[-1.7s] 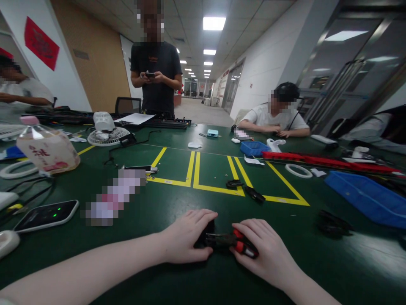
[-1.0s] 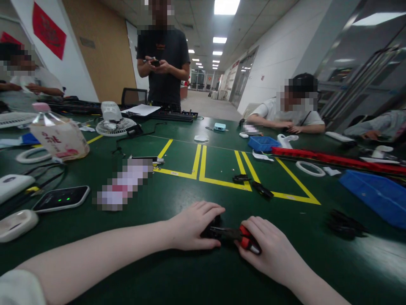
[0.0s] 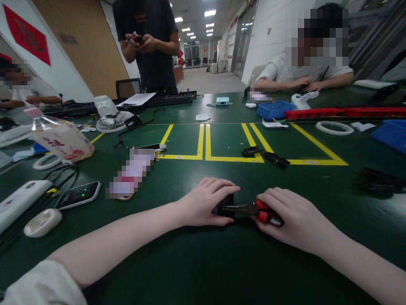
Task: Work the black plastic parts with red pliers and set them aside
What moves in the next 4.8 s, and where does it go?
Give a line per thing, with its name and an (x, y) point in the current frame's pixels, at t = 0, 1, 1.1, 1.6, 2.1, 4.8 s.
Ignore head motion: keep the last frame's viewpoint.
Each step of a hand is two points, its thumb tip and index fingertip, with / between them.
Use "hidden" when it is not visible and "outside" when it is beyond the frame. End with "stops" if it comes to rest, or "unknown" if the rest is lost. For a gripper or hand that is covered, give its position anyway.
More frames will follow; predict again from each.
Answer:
red-handled needle-nose pliers: (258, 211) (261, 206) (260, 209) (260, 210) (267, 201) (268, 198)
left hand: (232, 222)/(241, 189) (230, 221)/(243, 195) (228, 215)/(243, 195) (221, 199)/(240, 193) (222, 190)/(236, 187) (230, 224)/(241, 191)
right hand: (259, 215)/(256, 203) (259, 212)/(255, 195) (258, 213)/(253, 195) (259, 214)/(253, 194) (262, 207)/(258, 188) (288, 221)/(276, 182)

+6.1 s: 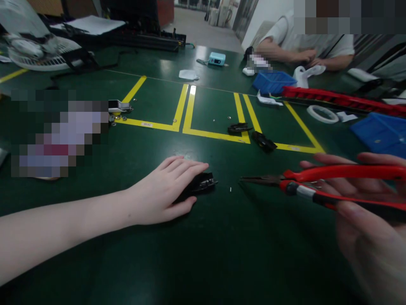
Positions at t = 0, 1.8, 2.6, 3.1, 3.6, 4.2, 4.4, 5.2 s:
red-handled needle-nose pliers: (292, 183) hidden hidden (376, 167) (364, 167) (363, 168) (356, 168) (342, 176)
black plastic part with exposed metal: (199, 184) (198, 194) (201, 196) stops
left hand: (194, 196)/(210, 168) (197, 206)/(205, 185) (195, 201)/(207, 185) (193, 200)/(207, 184) (193, 200)/(207, 185) stops

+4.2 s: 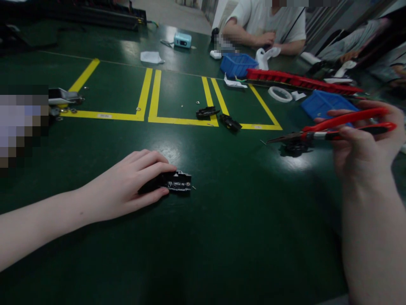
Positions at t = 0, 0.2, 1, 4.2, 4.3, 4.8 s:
red-handled needle-nose pliers: (307, 135) (302, 135) (286, 141) (223, 186) (220, 183) (215, 173)
black plastic part with exposed metal: (172, 181) (172, 181) (174, 182) (172, 184) (172, 184) (163, 180)
left hand: (164, 186)/(178, 169) (164, 185)/(178, 169) (165, 185)/(179, 170) (173, 192)/(178, 174) (173, 193)/(177, 174) (169, 190)/(172, 170)
right hand: (331, 126)/(364, 104) (322, 129)/(356, 105) (326, 132)/(346, 107) (262, 227)/(291, 157) (251, 209)/(281, 156) (237, 188)/(235, 150)

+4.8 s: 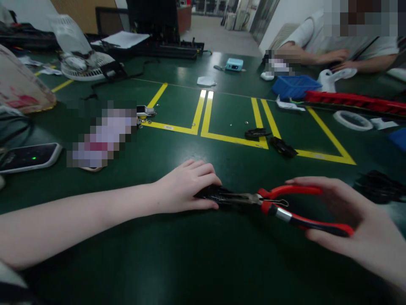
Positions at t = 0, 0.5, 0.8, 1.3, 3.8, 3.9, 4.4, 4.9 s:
red-handled needle-nose pliers: (266, 202) (260, 202) (262, 203) (261, 206) (255, 202) (257, 201) (254, 202) (257, 205)
left hand: (217, 206)/(221, 187) (219, 206)/(221, 188) (219, 205)/(224, 188) (220, 209)/(224, 191) (219, 210)/(226, 188) (219, 210)/(227, 188) stops
right hand: (296, 226)/(294, 182) (265, 223)/(259, 182) (265, 214)/(259, 187) (264, 217)/(261, 187) (258, 213)/(256, 191) (259, 214)/(257, 191) (260, 217)/(255, 192) (260, 218)/(256, 191)

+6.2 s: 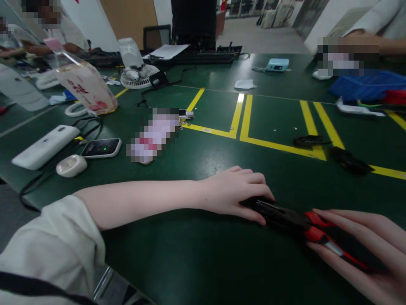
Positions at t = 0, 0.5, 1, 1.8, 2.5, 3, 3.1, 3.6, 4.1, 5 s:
red-handled needle-nose pliers: (314, 227) hidden hidden (333, 223) (326, 227) (330, 223) (326, 224) (301, 229) (285, 243) (278, 254)
black plastic part with exposed metal: (264, 208) (262, 208) (261, 208) (263, 208) (261, 207) (260, 192) (259, 188) (259, 129) (266, 133) (266, 133)
black plastic shell part: (310, 141) (310, 141) (310, 141) (310, 141) (310, 141) (310, 141) (310, 141) (310, 141) (309, 144) (405, 219)
left hand: (265, 226)/(270, 202) (263, 221)/(270, 201) (263, 222)/(270, 201) (262, 221)/(269, 201) (261, 222)/(269, 202) (263, 206)/(264, 185) (263, 200)/(262, 177) (262, 135)/(256, 127) (322, 151)/(323, 133) (405, 226)/outside

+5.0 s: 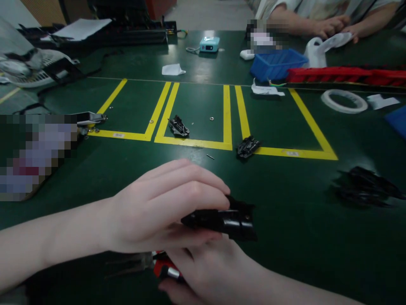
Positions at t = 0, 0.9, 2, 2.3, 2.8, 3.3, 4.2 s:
red-handled needle-nose pliers: (161, 264) (160, 253) stops
black plastic shell part: (221, 219) (200, 141) stops
black plastic shell part: (248, 147) (249, 150) (202, 183) (202, 184) (198, 182) (200, 180) (207, 182)
left hand: (215, 230)/(240, 216) (199, 144)/(206, 127) (192, 185)/(205, 172) (195, 191)/(203, 171) (195, 187)/(200, 172) (194, 189)/(199, 172) (193, 184)/(200, 174)
right hand: (162, 283)/(163, 239) (235, 152)/(243, 139) (225, 173)/(216, 167) (218, 159)/(216, 159) (213, 155)/(214, 156) (204, 155)/(206, 161) (201, 143)/(202, 145)

